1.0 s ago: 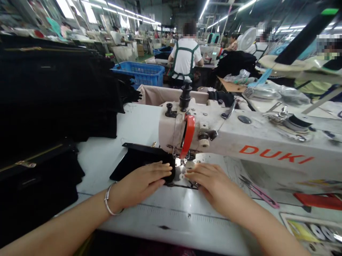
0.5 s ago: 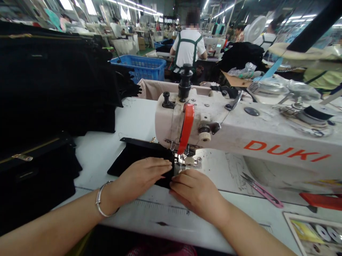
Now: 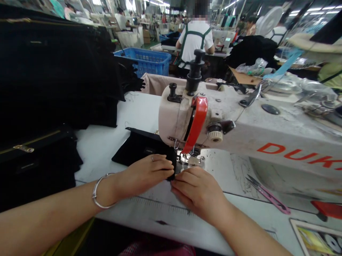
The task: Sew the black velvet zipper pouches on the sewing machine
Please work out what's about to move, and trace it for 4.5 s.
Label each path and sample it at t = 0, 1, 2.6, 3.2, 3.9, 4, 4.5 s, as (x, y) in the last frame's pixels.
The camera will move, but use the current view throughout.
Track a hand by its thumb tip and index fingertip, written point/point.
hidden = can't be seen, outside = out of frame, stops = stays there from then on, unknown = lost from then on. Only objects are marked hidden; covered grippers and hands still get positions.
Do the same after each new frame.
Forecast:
black velvet zipper pouch: (146, 149) (147, 144) hidden (151, 180) (150, 187) (149, 186) (151, 176)
right hand: (175, 188)/(171, 185) (179, 183)/(171, 179) (180, 179)/(171, 169) (179, 213)/(167, 201) (168, 237)/(164, 238) (167, 235)/(164, 233) (170, 229)/(164, 218)

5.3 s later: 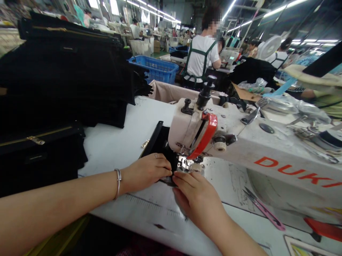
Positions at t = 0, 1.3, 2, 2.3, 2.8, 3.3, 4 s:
black velvet zipper pouch: (161, 149) (140, 163) (148, 167) (150, 153) (155, 142) (152, 145) (153, 141)
left hand: (166, 175)/(173, 177) (173, 168)/(178, 165) (169, 195)/(176, 185) (171, 179)/(177, 171) (170, 166)/(173, 165) (172, 168)/(174, 170) (174, 159)/(176, 162)
right hand: (178, 188)/(172, 179) (181, 179)/(173, 170) (184, 185)/(174, 179) (184, 183)/(176, 168) (190, 171)/(190, 173) (182, 176)/(176, 175) (185, 170)/(179, 168)

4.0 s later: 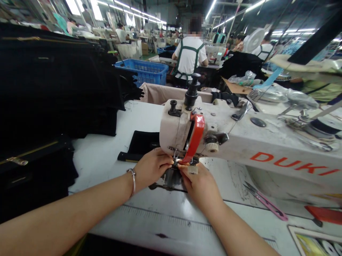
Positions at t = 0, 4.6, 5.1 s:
black velvet zipper pouch: (148, 146) outside hidden
left hand: (171, 162)/(174, 165) outside outside

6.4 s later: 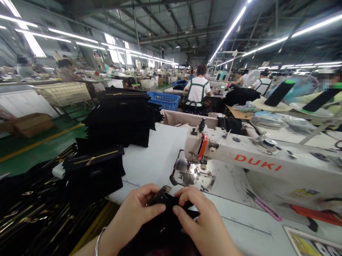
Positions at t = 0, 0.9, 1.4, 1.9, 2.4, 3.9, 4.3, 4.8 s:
black velvet zipper pouch: (160, 228) (156, 234) (161, 168) (163, 171) (165, 170) (165, 170) (165, 169) (166, 164)
left hand: (167, 208)/(167, 197) (169, 196)/(167, 200) (184, 162)/(183, 160) (183, 175)/(190, 170) (184, 174)/(191, 171) (183, 182)/(189, 179) (182, 185)/(190, 186) (182, 183)/(188, 187)
right hand: (179, 209)/(181, 210) (186, 217)/(180, 217) (182, 183)/(181, 184) (190, 184)/(185, 184) (191, 184)/(186, 185) (192, 195)/(190, 189) (191, 194)/(188, 192) (193, 191)/(188, 189)

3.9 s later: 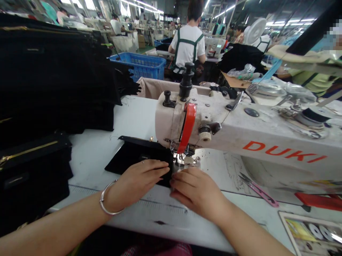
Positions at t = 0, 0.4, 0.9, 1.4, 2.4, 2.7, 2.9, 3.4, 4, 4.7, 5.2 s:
black velvet zipper pouch: (140, 159) (141, 157) (142, 151) (143, 147) (145, 135) (144, 135) (135, 172) (143, 192) (148, 187) (149, 186) (152, 166)
left hand: (161, 177)/(170, 171) (162, 179)/(172, 177) (161, 177)/(170, 180) (163, 173)/(170, 175) (170, 151)/(172, 152) (167, 149)/(173, 150) (160, 156)/(168, 159) (164, 164)/(171, 164) (157, 227)/(167, 223) (155, 232)/(165, 228) (157, 201)/(167, 200)
right hand: (173, 192)/(171, 184) (171, 193)/(168, 189) (174, 187)/(169, 184) (175, 185)/(169, 178) (176, 180)/(170, 168) (175, 180)/(170, 168) (175, 181)/(168, 169) (176, 183)/(165, 171) (171, 239)/(164, 235) (172, 238)/(163, 231) (171, 212)/(163, 204)

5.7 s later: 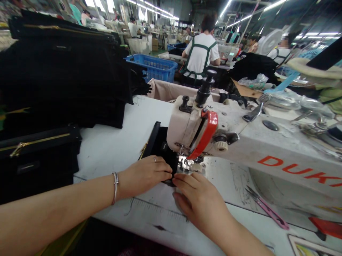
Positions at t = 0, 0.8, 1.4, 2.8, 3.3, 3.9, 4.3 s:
black velvet zipper pouch: (159, 149) (160, 136) (139, 164) (150, 148) (150, 144) (151, 143) (151, 140)
left hand: (165, 178)/(172, 178) (174, 155)/(176, 157) (168, 171)/(174, 166) (172, 175)/(177, 166) (171, 168)/(173, 168) (173, 164)/(176, 165) (174, 161)/(176, 162)
right hand: (178, 193)/(172, 183) (180, 178)/(177, 166) (182, 178)/(177, 169) (184, 180)/(177, 165) (187, 171)/(192, 181) (183, 172)/(179, 173) (185, 169)/(181, 171)

